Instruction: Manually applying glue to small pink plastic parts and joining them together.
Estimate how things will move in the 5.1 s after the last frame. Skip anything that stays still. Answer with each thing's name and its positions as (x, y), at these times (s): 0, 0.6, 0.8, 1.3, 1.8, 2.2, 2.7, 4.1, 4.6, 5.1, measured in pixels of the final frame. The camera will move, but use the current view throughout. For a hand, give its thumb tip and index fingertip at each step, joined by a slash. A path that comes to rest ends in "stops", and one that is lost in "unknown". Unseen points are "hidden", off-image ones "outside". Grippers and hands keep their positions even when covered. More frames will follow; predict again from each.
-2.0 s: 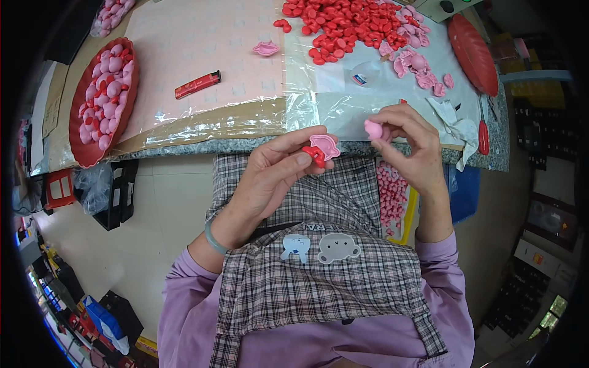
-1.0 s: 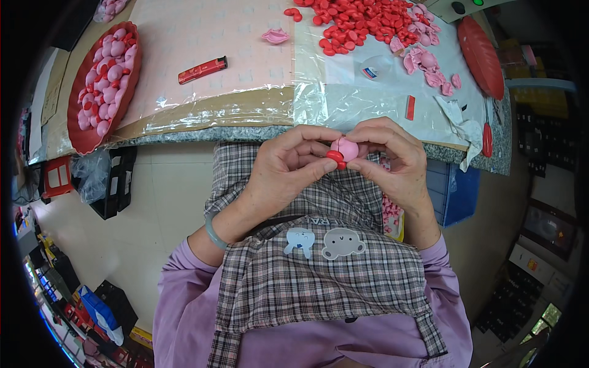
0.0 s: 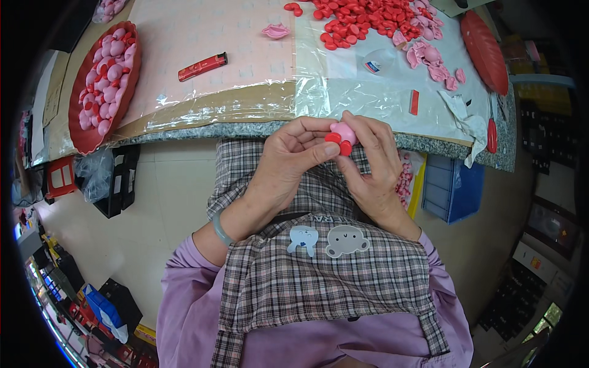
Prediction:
pink plastic shell with red feet: (339, 139) (339, 143) (342, 147) (342, 146) (353, 143) (362, 153) (364, 153) (340, 137) (339, 139) (335, 148)
pink plastic domed half: (345, 132) (341, 137) (347, 142) (350, 144) (363, 141) (361, 144) (361, 146) (342, 131) (340, 134) (340, 146)
left hand: (335, 147)/(335, 124) (335, 142)/(335, 118) (327, 137)/(335, 115) (328, 133)/(338, 111) (339, 149)/(339, 115) (343, 153)/(349, 138) (345, 154)/(349, 145) (337, 148)/(341, 118) (337, 152)/(339, 122) (322, 125)/(337, 131)
right hand: (338, 153)/(347, 114) (343, 145)/(346, 120) (341, 150)/(343, 119) (341, 157)/(345, 125) (354, 159)/(355, 121) (372, 155)/(365, 131) (374, 149)/(364, 134) (356, 143)/(353, 121) (348, 152)/(349, 126) (341, 163)/(342, 124)

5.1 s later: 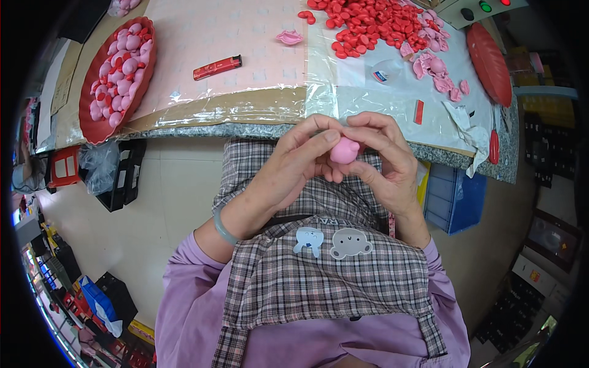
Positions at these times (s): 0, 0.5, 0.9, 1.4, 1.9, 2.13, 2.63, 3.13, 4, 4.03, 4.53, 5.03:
pink plastic shell with red feet: (341, 152) (346, 148) (345, 151) (345, 154) (344, 153) (343, 153) (346, 153) (346, 157) (349, 162) (348, 163) (349, 159) (343, 155)
pink plastic domed half: (346, 150) (349, 145) (348, 148) (347, 153) (346, 151) (346, 151) (349, 151) (351, 157) (352, 161) (352, 162) (352, 159) (346, 153)
left hand: (330, 130)/(344, 136) (342, 149)/(346, 126) (343, 158)/(352, 135) (343, 160)/(350, 140) (342, 158)/(347, 138) (343, 158)/(348, 138) (342, 161)/(348, 134) (341, 162)/(349, 144) (342, 163)/(351, 151) (342, 163)/(351, 151) (342, 160)/(351, 147) (336, 156)/(342, 135)
right hand: (346, 166)/(349, 129) (347, 161)/(358, 136) (352, 160)/(359, 145) stops

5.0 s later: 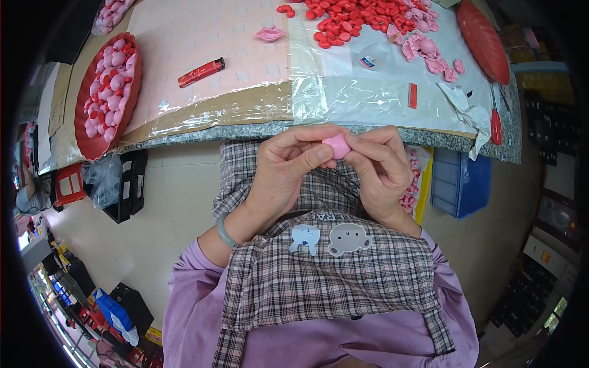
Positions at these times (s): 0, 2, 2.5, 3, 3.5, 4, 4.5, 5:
pink plastic shell with red feet: (335, 147) (340, 146) (343, 159) (338, 150) (332, 141) (297, 127) (93, 109) (93, 109)
pink plastic domed half: (338, 145) (345, 149) (347, 158) (339, 147) (330, 135) (296, 120) (93, 107) (93, 107)
white wiping cloth: (473, 116) (462, 105) (343, 144) (339, 141) (505, 130) (475, 122) (483, 116) (483, 116)
left hand: (327, 149)/(332, 127) (346, 167)/(345, 128) (350, 166)/(341, 125) (340, 155)/(330, 113) (311, 122)/(339, 115) (279, 118)/(295, 99) (101, 97)/(80, 88) (281, 42)/(276, 28)
right hand: (342, 154)/(349, 138) (474, 125)/(478, 118) (379, 153)/(380, 136) (386, 148)/(385, 139) (526, 119)/(529, 110) (477, 120)/(479, 100) (425, 132)/(421, 115) (392, 97)/(388, 82)

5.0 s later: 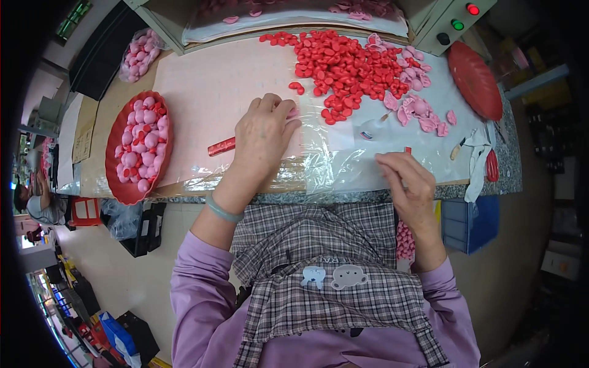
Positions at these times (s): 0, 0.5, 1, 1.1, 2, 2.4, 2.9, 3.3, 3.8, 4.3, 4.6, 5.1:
pink plastic shell half: (293, 112) (277, 151) (277, 180) (277, 182) (291, 188) (291, 190) (297, 191) (300, 190) (303, 191) (310, 195) stops
red plastic feet piece: hidden (329, 126) (334, 144) (334, 146) (342, 164) (328, 169) (338, 158) (338, 163) (342, 170) (326, 194) (318, 198) (318, 195)
left hand: (294, 120)/(290, 107) (285, 158)/(282, 142) (271, 180)/(282, 163) (271, 183)/(282, 164) (283, 193)/(293, 169) (282, 195)/(293, 172) (285, 197)/(297, 172) (290, 197)/(300, 172) (295, 198)/(302, 173) (305, 203)/(309, 179) (310, 203)/(312, 184) (309, 203)/(306, 195)
right hand: (387, 166)/(383, 154) (334, 136)/(333, 121) (336, 145)/(332, 134) (333, 148)/(329, 135) (354, 165)/(349, 155) (335, 179)/(331, 164) (344, 166)/(342, 153) (345, 166)/(344, 155) (351, 175)/(346, 163) (334, 195)/(328, 179) (329, 199)/(323, 188) (320, 207)/(322, 195)

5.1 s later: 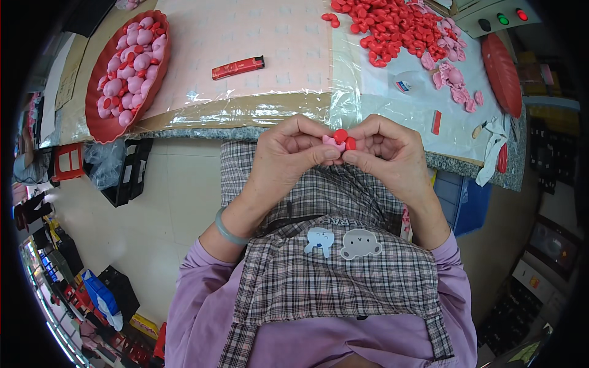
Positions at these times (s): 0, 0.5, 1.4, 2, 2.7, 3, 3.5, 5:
pink plastic shell half: (332, 144) (333, 142) (333, 142) (343, 131) (345, 142) (345, 138) (335, 134) (355, 136)
red plastic feet piece: (344, 139) (346, 144) (341, 137) (341, 150) (342, 154) (341, 150) (331, 148) (351, 151)
translucent glue bottle: (405, 82) (405, 82) (405, 82) (405, 82) (405, 82) (405, 82) (405, 82) (424, 157)
left hand: (332, 147)/(329, 137) (335, 148)/(329, 139) (338, 147)/(340, 132) (334, 150)/(345, 127) (337, 163)/(341, 126) (337, 161)/(340, 124) (322, 149)/(334, 112) (345, 156)/(349, 121)
right hand: (346, 154)/(350, 139) (346, 161)/(347, 143) (348, 151)/(351, 128) (347, 156)/(349, 122) (346, 161)/(356, 128) (345, 157)/(356, 126) (398, 127)/(421, 97) (429, 166)/(457, 114)

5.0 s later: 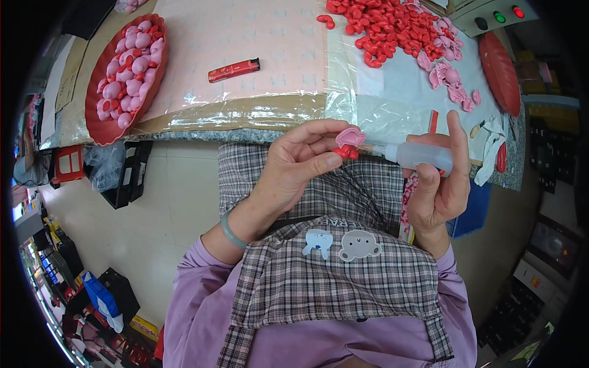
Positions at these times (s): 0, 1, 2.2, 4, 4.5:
translucent glue bottle: (419, 156) (404, 157) (404, 158) (404, 139) (404, 139)
right hand: (423, 166)/(451, 113) (401, 167)/(430, 116) (400, 169)/(432, 116) (418, 138)/(417, 107) (420, 138)/(418, 107)

